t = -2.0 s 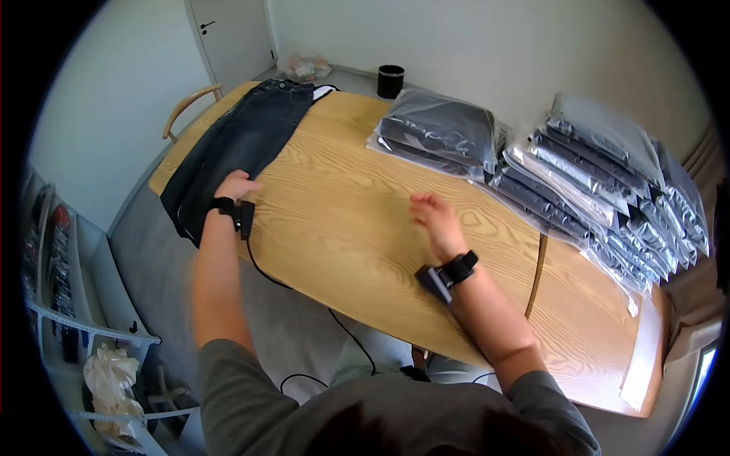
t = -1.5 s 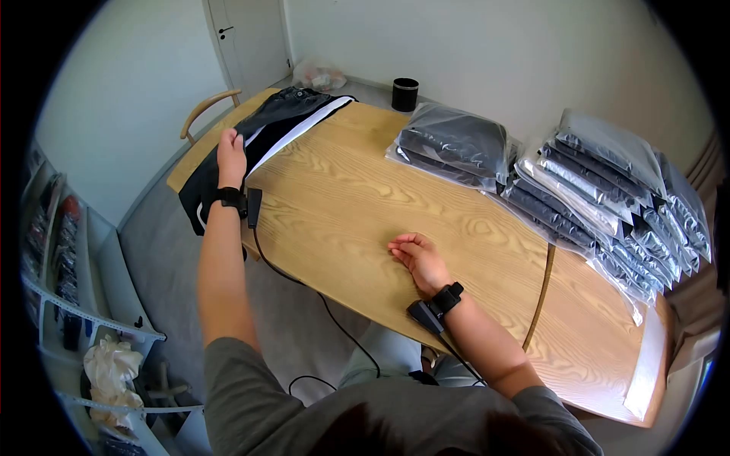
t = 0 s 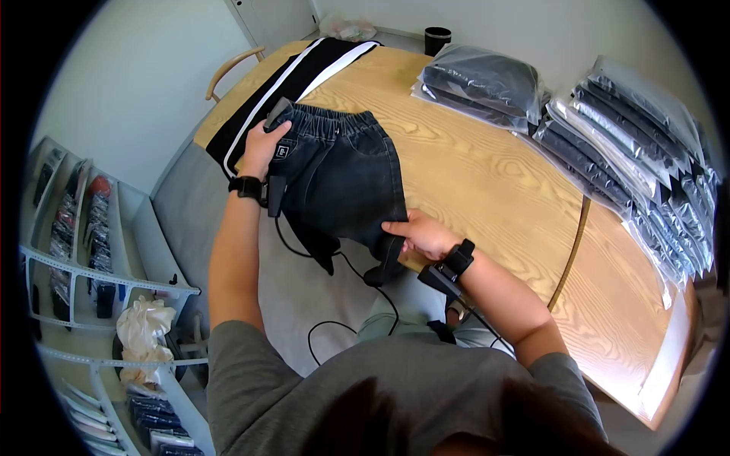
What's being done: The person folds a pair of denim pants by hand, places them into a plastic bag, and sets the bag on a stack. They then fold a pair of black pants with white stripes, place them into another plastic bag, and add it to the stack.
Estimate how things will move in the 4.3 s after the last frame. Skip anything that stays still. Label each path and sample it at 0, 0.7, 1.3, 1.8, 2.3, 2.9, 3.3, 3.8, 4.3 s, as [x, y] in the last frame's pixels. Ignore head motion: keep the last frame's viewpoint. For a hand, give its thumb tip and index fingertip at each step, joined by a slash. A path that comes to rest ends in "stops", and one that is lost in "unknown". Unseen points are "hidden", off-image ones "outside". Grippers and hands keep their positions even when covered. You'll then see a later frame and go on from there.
dark denim pants: [336, 182] [307, 322] [249, 305] [234, 412] [254, 398] [301, 350] [315, 335] [249, 285] [241, 305]
left hand: [289, 121]/[288, 119] [188, 303]/[177, 264] [169, 262]/[159, 241] [201, 344]/[212, 320] [252, 328]/[271, 284] [285, 318]/[264, 271] [283, 299]/[269, 265] [120, 288]/[81, 246] unknown
right hand: [383, 221]/[382, 229] [347, 247]/[335, 222] [246, 233]/[243, 216] [259, 386]/[259, 363] [271, 362]/[252, 345] [283, 309]/[282, 295] [359, 288]/[354, 259] [347, 347]/[347, 336] [386, 310]/[391, 305]

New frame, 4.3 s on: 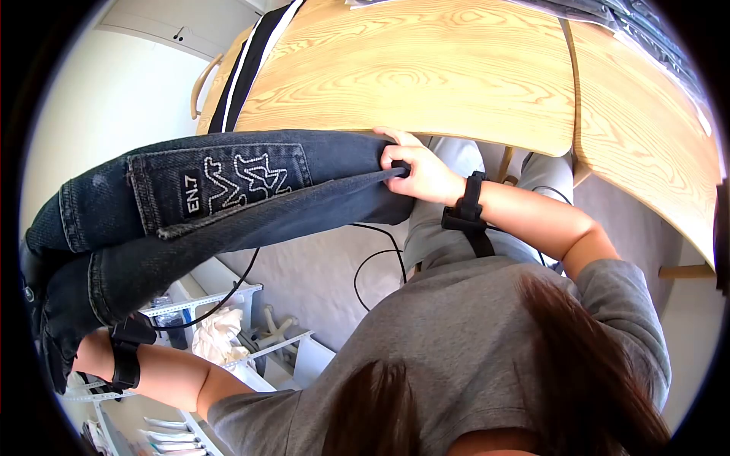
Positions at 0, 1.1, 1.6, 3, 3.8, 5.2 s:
dark denim pants: [217, 199] [201, 198] [349, 87] [557, 119] [533, 104] [556, 104]
left hand: [60, 286]/[48, 280] [48, 230]/[37, 221] [54, 199]/[51, 183] [333, 65]/[328, 70] [386, 31]/[385, 24] [460, 143]/[470, 104]
right hand: [389, 178]/[391, 169] [387, 190]/[390, 176] [678, 192]/[704, 150] [689, 157]/[690, 159] [679, 121]/[670, 120] [688, 153]/[682, 160]

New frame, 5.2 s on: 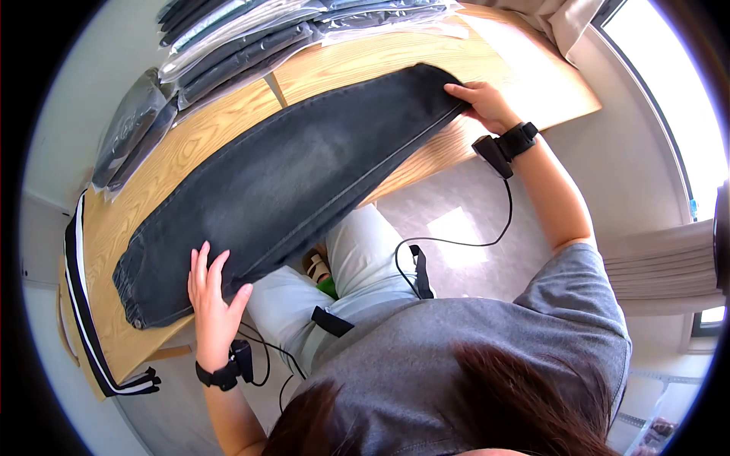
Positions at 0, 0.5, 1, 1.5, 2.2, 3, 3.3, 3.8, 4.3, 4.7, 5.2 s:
dark denim pants: [285, 182] [260, 201] [249, 204] [254, 207] [264, 193] [237, 197] [228, 204] [219, 208] [230, 203] [239, 196] [264, 177]
left hand: [242, 286]/[223, 250] [243, 249]/[235, 242] [226, 251]/[228, 239] [253, 283]/[253, 250] [235, 281]/[234, 263] [193, 255]/[193, 268] [197, 251]/[195, 267] [153, 319]/[147, 301] [150, 300]/[152, 292] [217, 280]/[211, 252] [271, 245]/[253, 211]
right hand: [447, 83]/[445, 93] [355, 211]/[341, 204] [259, 264]/[252, 257] [296, 296]/[270, 277] [339, 214]/[322, 206] [321, 166]/[329, 158] [285, 183]/[303, 169] [231, 218]/[249, 199] [233, 216]/[254, 197] [231, 219]/[258, 204] [304, 185]/[315, 178]

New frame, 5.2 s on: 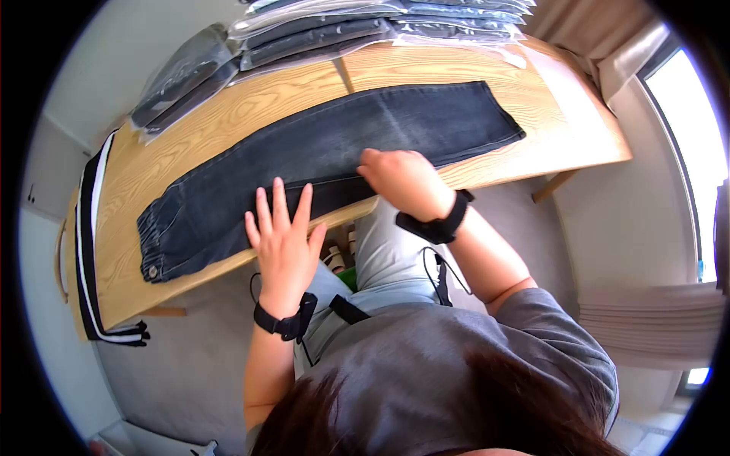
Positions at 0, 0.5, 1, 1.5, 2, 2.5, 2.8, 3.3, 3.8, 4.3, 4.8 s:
dark denim pants: [325, 154] [331, 155] [334, 154] [326, 159] [305, 164] [262, 180] [260, 176] [269, 176] [268, 175] [255, 184] [257, 185]
right hand: [362, 171]/[374, 167] [499, 122]/[514, 118] [496, 112]/[503, 127] [514, 102]/[506, 103] [453, 85]/[458, 80] [340, 172]/[320, 139] [326, 179]/[293, 159] [337, 190]/[319, 169] [425, 174]/[401, 148] [307, 212]/[293, 177] [306, 211]/[292, 180]

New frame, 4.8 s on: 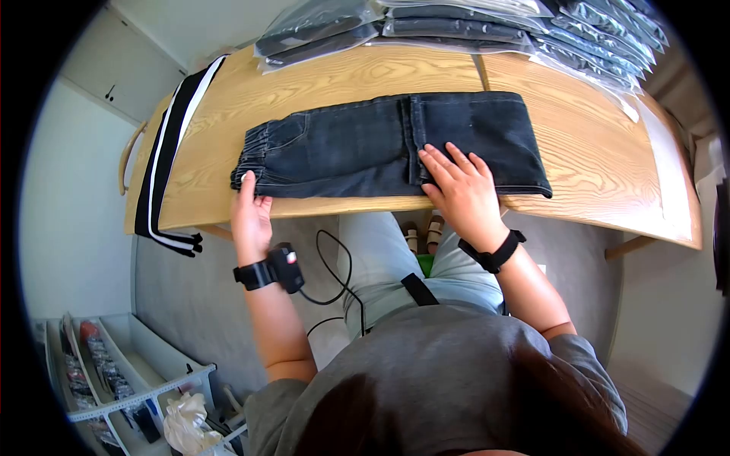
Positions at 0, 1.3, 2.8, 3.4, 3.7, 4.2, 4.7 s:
dark denim pants: [388, 144] [455, 134] [387, 141] [392, 137] [392, 140] [391, 141] [385, 146]
left hand: [245, 169]/[253, 168] [509, 213]/[524, 174] [414, 203]/[410, 179] [423, 183]/[422, 148] [428, 188]/[420, 153] [426, 191]/[416, 153] [242, 186]/[222, 194]
right hand: [428, 184]/[425, 151] [438, 189]/[439, 156] [430, 161]/[423, 136] [426, 180]/[424, 150] [504, 180]/[513, 150] [496, 129]/[486, 96] [406, 182]/[398, 149]

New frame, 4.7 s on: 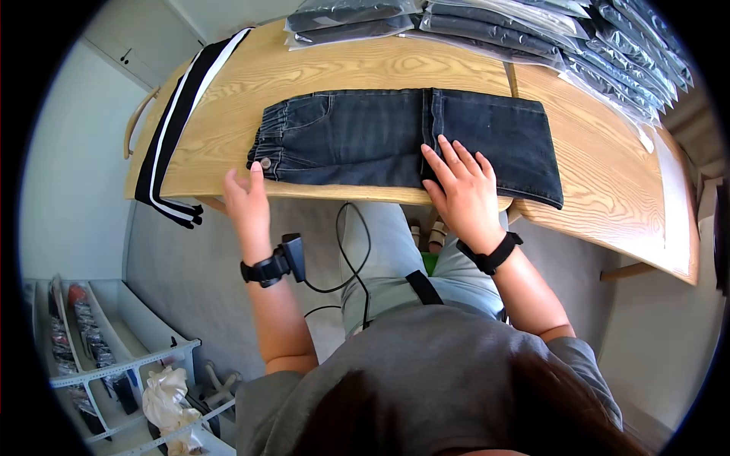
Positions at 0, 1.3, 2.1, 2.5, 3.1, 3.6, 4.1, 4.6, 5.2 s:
dark denim pants: [405, 139] [492, 142] [494, 130] stops
clear plastic bag: [674, 205] [674, 205] [674, 205] [678, 207] [699, 187] [575, 165] [552, 173] [534, 166] [400, 74]
left hand: [256, 160]/[233, 166] [473, 180]/[482, 154] [473, 180]/[484, 154] [484, 176]/[486, 149] [482, 179]/[489, 147] [478, 231]/[497, 210] [466, 223]/[518, 202] [454, 191]/[477, 165] [359, 117]/[381, 96]
right hand: [429, 178]/[427, 143] [446, 221]/[451, 205] [665, 226]/[669, 225] [665, 235]/[667, 240] [716, 232]/[712, 226] [460, 251]/[464, 239] [428, 273]/[432, 261] [444, 278]/[445, 268] [529, 179]/[540, 150]

